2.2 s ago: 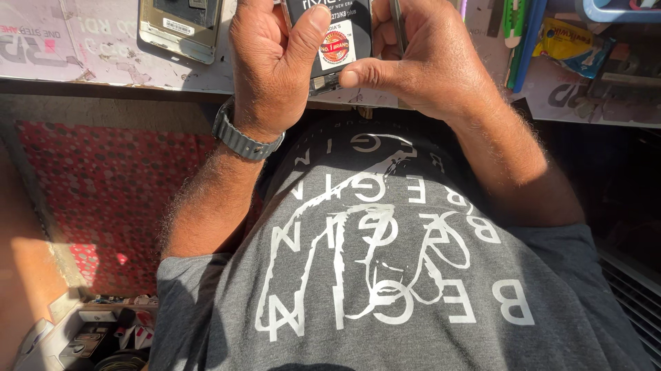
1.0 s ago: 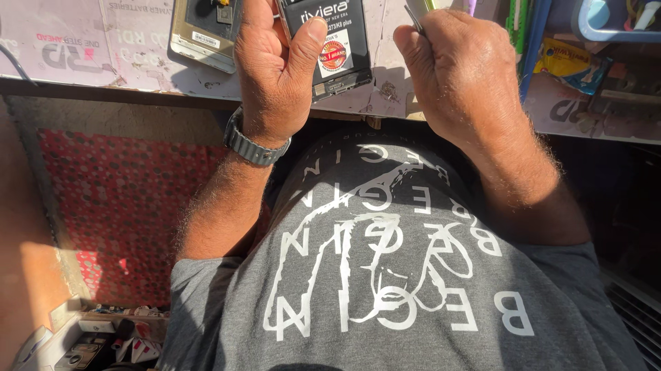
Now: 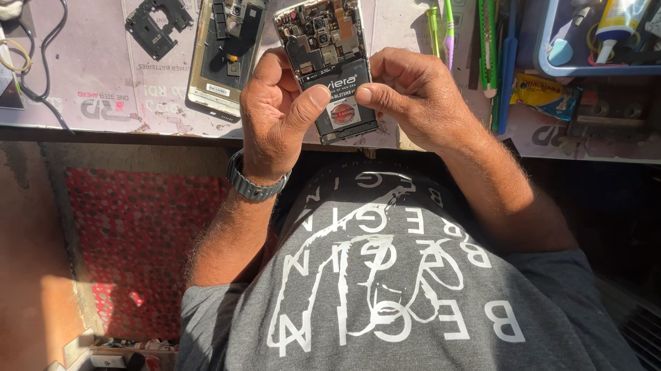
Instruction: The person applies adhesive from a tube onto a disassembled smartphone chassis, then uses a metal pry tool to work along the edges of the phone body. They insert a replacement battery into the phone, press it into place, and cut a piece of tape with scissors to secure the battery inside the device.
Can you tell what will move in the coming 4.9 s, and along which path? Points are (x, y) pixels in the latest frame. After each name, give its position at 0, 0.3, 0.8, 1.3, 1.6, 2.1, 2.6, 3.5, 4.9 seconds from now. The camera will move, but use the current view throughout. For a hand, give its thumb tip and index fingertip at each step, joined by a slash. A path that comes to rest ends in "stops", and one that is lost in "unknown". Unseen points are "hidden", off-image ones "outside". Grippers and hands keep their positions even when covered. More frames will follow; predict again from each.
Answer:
opened smartphone chassis with battery: (327, 70) (328, 73) (326, 72) (327, 73) (331, 74) (331, 71) (324, 50) (319, 59) (336, 47)
left hand: (324, 93)/(318, 65) (285, 82)/(316, 60) (283, 85)/(314, 59) (315, 94)/(315, 67) (322, 96)/(318, 60) (321, 79)/(317, 50) (323, 55)/(316, 24) (319, 58)/(308, 32) (336, 68)/(323, 16)
right hand: (360, 96)/(363, 94) (360, 99)/(363, 98) (359, 97)/(368, 99) (372, 76)/(358, 79) (367, 75)/(361, 75) (364, 72)/(357, 67) (344, 69)/(359, 14) (365, 50)/(365, 20) (381, 66)/(394, 25)

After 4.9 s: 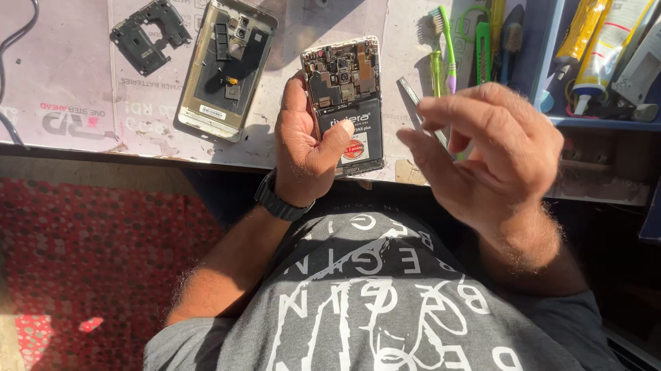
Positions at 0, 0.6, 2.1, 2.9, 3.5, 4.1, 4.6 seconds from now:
opened smartphone chassis with battery: (345, 106) (350, 108) (354, 114) (349, 119) (349, 119) (355, 122) (356, 122)
left hand: (343, 126)/(334, 75) (346, 128)/(333, 83) (357, 127)/(337, 96) (371, 114)/(338, 84) (373, 115)/(339, 84) (358, 136)/(334, 94) (376, 131)/(338, 95)
right hand: (402, 140)/(425, 110) (374, 124)/(380, 86) (390, 116)/(394, 103) (382, 122)/(388, 111) (385, 122)/(388, 112) (392, 127)/(395, 117) (394, 128)/(397, 114)

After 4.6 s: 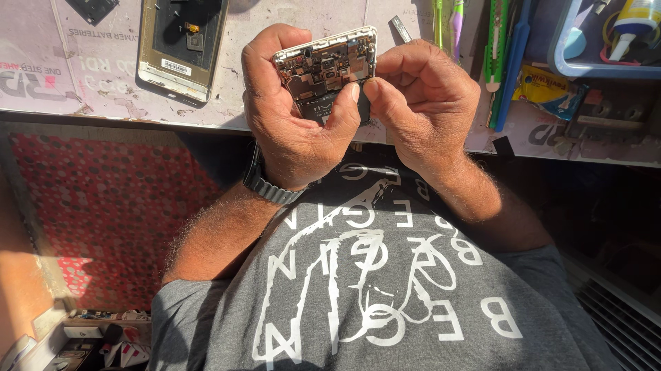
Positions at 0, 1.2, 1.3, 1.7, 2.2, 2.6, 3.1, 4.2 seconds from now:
opened smartphone chassis with battery: (328, 78) (316, 72) (318, 73) (336, 76) (336, 67) (338, 67) (343, 67) (343, 58)
left hand: (353, 88)/(300, 45) (341, 84)/(278, 24) (336, 93)/(279, 28) (331, 105)/(296, 28) (317, 88)/(296, 10) (318, 76)/(296, 8) (333, 69)/(313, 22) (334, 62)/(322, 7)
right hand: (374, 84)/(378, 67) (363, 81)/(369, 69) (364, 79)/(369, 72) (373, 70)/(380, 69) (377, 51)/(373, 41) (359, 65)/(367, 38) (358, 61)/(367, 36) (444, 34)/outside

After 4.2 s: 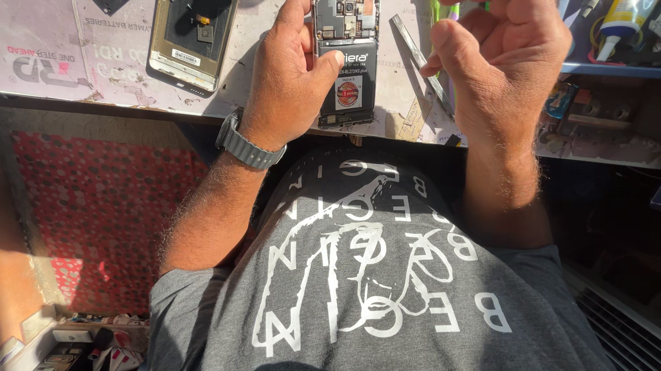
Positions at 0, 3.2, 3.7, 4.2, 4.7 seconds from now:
opened smartphone chassis with battery: (346, 54) (367, 66) stops
roll of clear tape: hidden hidden hidden (309, 80) (415, 95)
pink-handled scissors: hidden hidden hidden (591, 101) (518, 96)
left hand: (338, 54)/(328, 1) outside unknown

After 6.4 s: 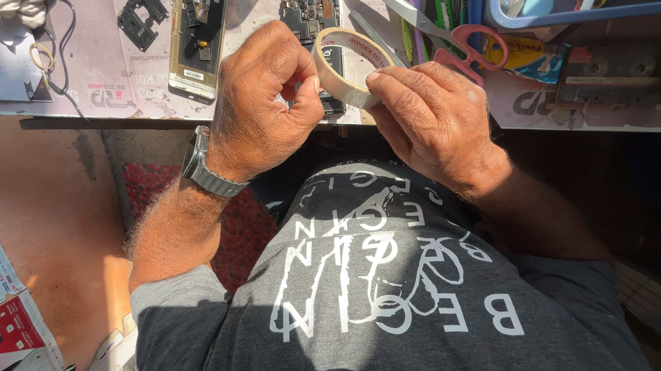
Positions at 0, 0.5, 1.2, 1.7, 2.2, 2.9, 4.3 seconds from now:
roll of clear tape: (353, 67) (346, 78) (331, 54) (230, 12) outside outside outside
pink-handled scissors: (446, 36) (446, 36) (446, 36) (431, 35) (400, 49) (356, 109) (327, 74)
left hand: (313, 75)/(303, 84) (302, 69)/(295, 80) (271, 49)/(286, 55) (204, 5)/(227, 3) outside outside outside
right hand: (370, 104)/(373, 78) (374, 102)/(372, 73) (438, 80)/(447, 63) (452, 62)/(455, 69) (380, 108)/(419, 10) (360, 161)/(348, 101) (337, 106)/(334, 96)

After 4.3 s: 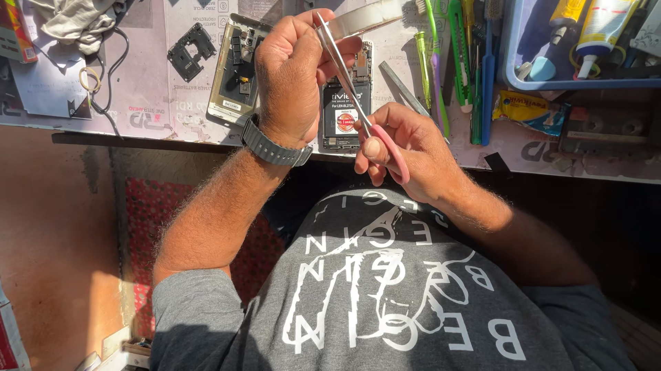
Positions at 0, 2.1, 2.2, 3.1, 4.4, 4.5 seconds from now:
roll of clear tape: (366, 18) hidden (146, 88) stops
small piece of clear tape: hidden hidden (261, 106) (358, 103) (352, 102) (350, 105)
left hand: (313, 31)/(329, 32) (184, 72)/(194, 74) (260, 99)/(264, 102) (346, 100)/(342, 98) (326, 109)/(313, 90) (323, 111)/(310, 84)

